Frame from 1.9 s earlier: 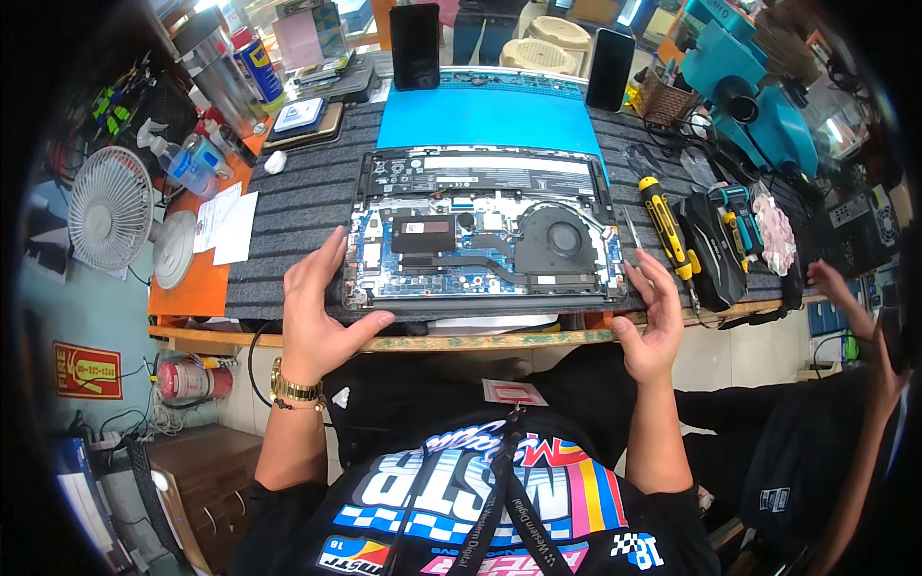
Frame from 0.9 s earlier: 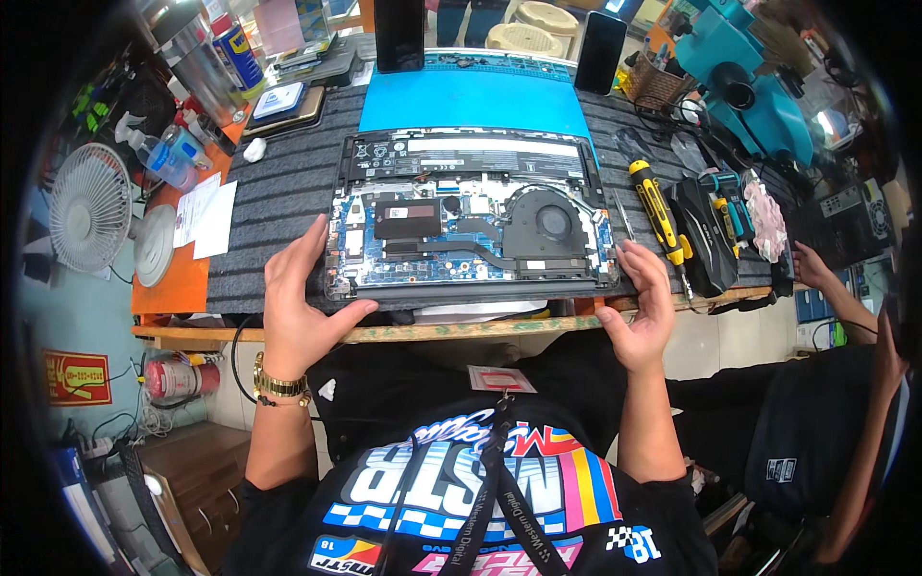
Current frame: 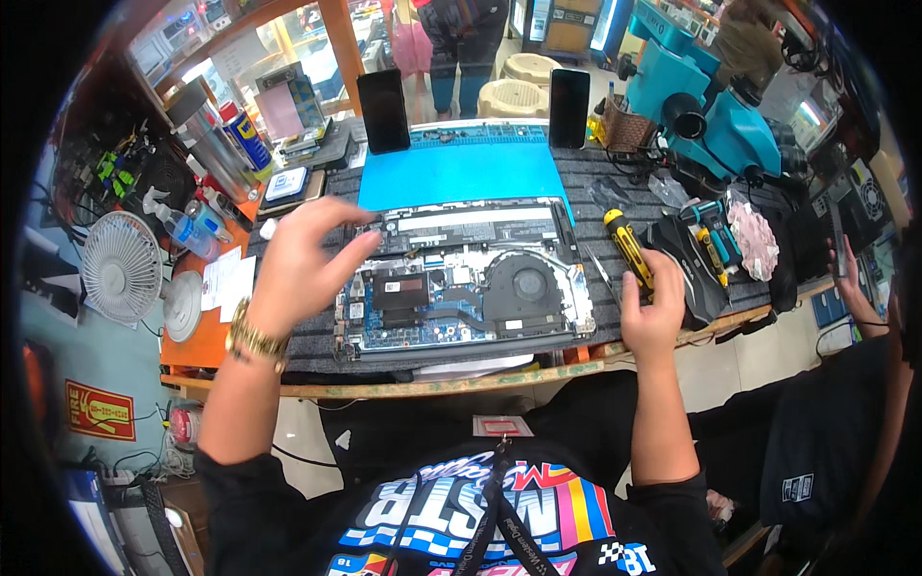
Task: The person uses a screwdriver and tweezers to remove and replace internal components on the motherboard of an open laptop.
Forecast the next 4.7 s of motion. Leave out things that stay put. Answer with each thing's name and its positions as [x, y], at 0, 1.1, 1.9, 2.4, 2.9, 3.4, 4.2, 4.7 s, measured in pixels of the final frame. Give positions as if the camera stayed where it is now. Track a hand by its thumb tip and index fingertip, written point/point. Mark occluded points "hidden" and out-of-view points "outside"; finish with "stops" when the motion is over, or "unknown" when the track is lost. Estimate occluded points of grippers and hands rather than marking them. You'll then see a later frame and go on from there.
left hand: [369, 239]/[362, 221] [472, 132]/[472, 131] [469, 128]/[472, 128] [464, 134]/[469, 134] [468, 136]/[477, 139] [474, 132]/[486, 131] stops
right hand: [632, 276]/[644, 253] [624, 289]/[632, 266] stops

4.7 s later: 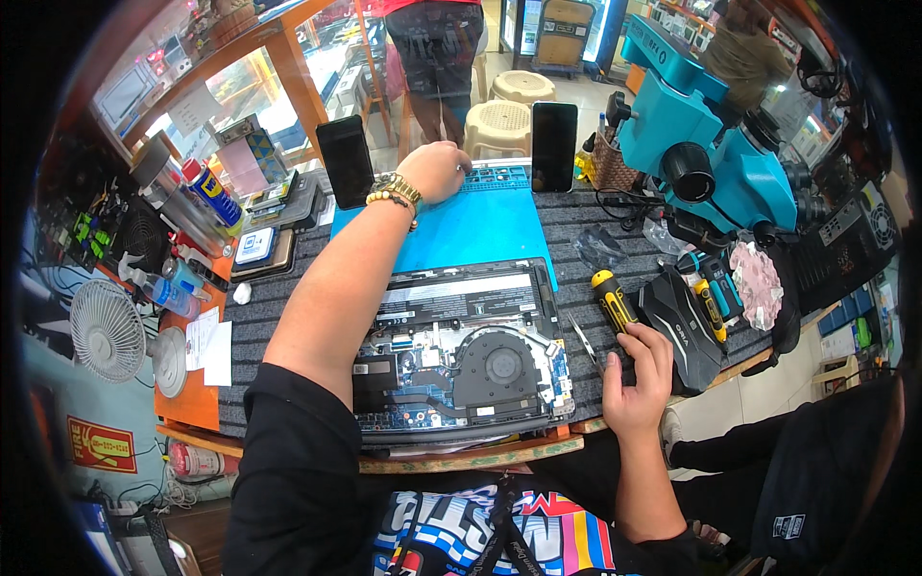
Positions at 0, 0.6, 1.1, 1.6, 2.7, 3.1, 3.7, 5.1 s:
tiny dark screw: hidden hidden hidden hidden [491, 165] [505, 228] [484, 321] hidden
left hand: [457, 171]/[464, 170] [460, 172]/[463, 170] [466, 173]/[469, 171] [465, 172]/[471, 170] [486, 161]/[482, 167] [499, 213]/[503, 236] [468, 303]/[483, 335] [474, 168]/[465, 171]

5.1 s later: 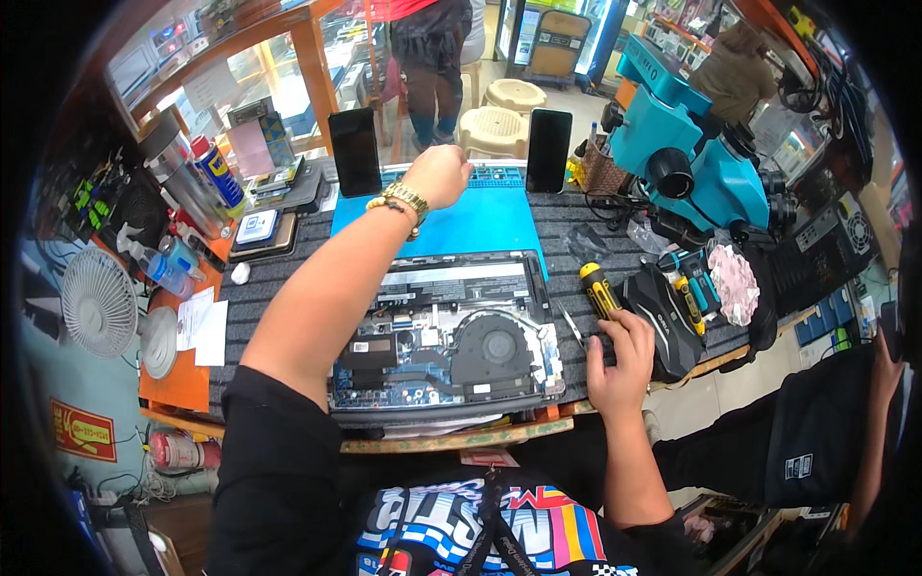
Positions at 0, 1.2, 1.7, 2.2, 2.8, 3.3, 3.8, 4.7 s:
left hand: [471, 166]/[461, 169] [479, 171]/[486, 172] [478, 172]/[488, 173] [480, 170]/[486, 168] [481, 174]/[487, 174] [480, 173]/[483, 172] [483, 179]/[493, 179] [484, 178]/[490, 176]

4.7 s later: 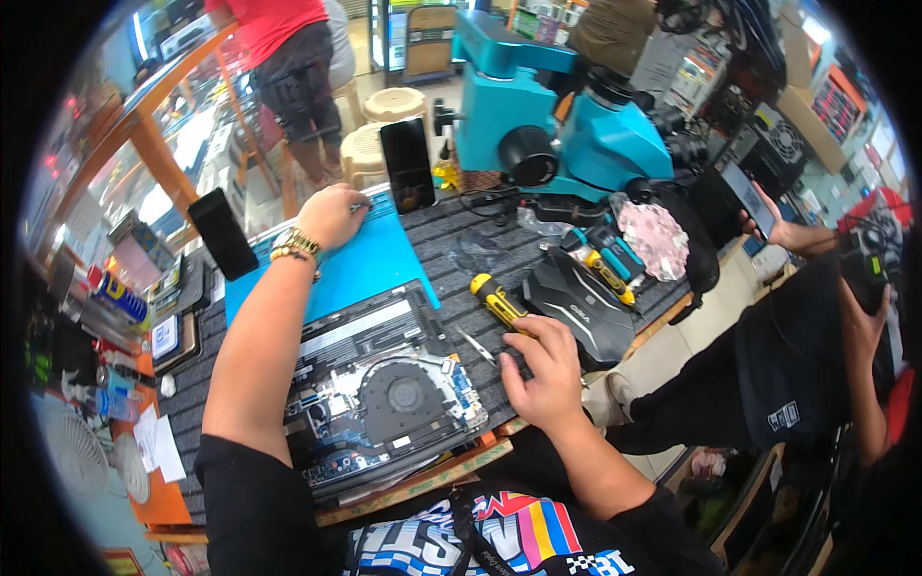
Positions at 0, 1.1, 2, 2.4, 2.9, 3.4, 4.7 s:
left hand: [359, 212]/[366, 206] [366, 207]/[365, 202] [347, 185]/[332, 187] [454, 218]/[440, 216] [587, 394]/[584, 380] [518, 467]/[528, 455] [298, 498]/[298, 491]

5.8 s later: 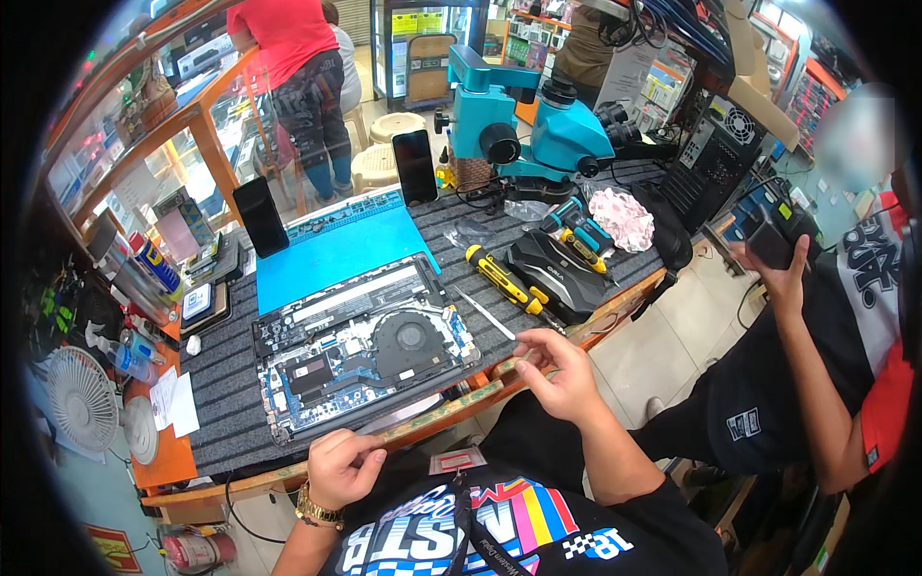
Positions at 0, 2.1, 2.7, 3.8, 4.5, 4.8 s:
right hand: [521, 365]/[520, 338] [501, 375]/[498, 352] [502, 376]/[499, 352] [503, 378]/[498, 354] [523, 359]/[527, 318] [650, 288]/[670, 259]

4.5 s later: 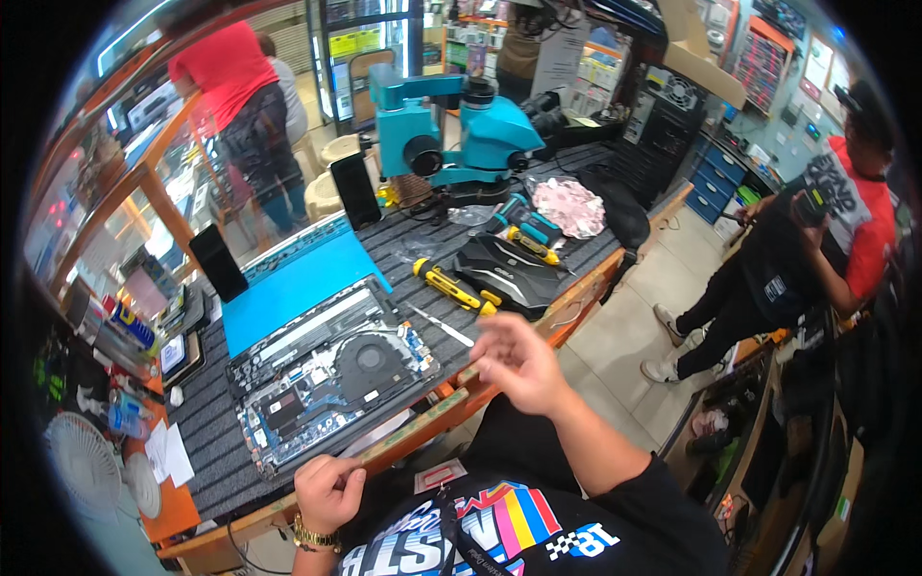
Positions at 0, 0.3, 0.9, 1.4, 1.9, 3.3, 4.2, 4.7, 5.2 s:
left hand: [362, 470]/[358, 470] [358, 468]/[354, 468] [363, 470]/[359, 469] [366, 469]/[361, 467] [368, 470]/[362, 468] [246, 333]/[245, 325] [242, 349]/[241, 348] stops
right hand: [482, 364]/[479, 323] [599, 273]/[618, 239] [484, 347]/[483, 322] [449, 333]/[447, 313] [445, 323]/[443, 309] [457, 320]/[453, 303] unknown

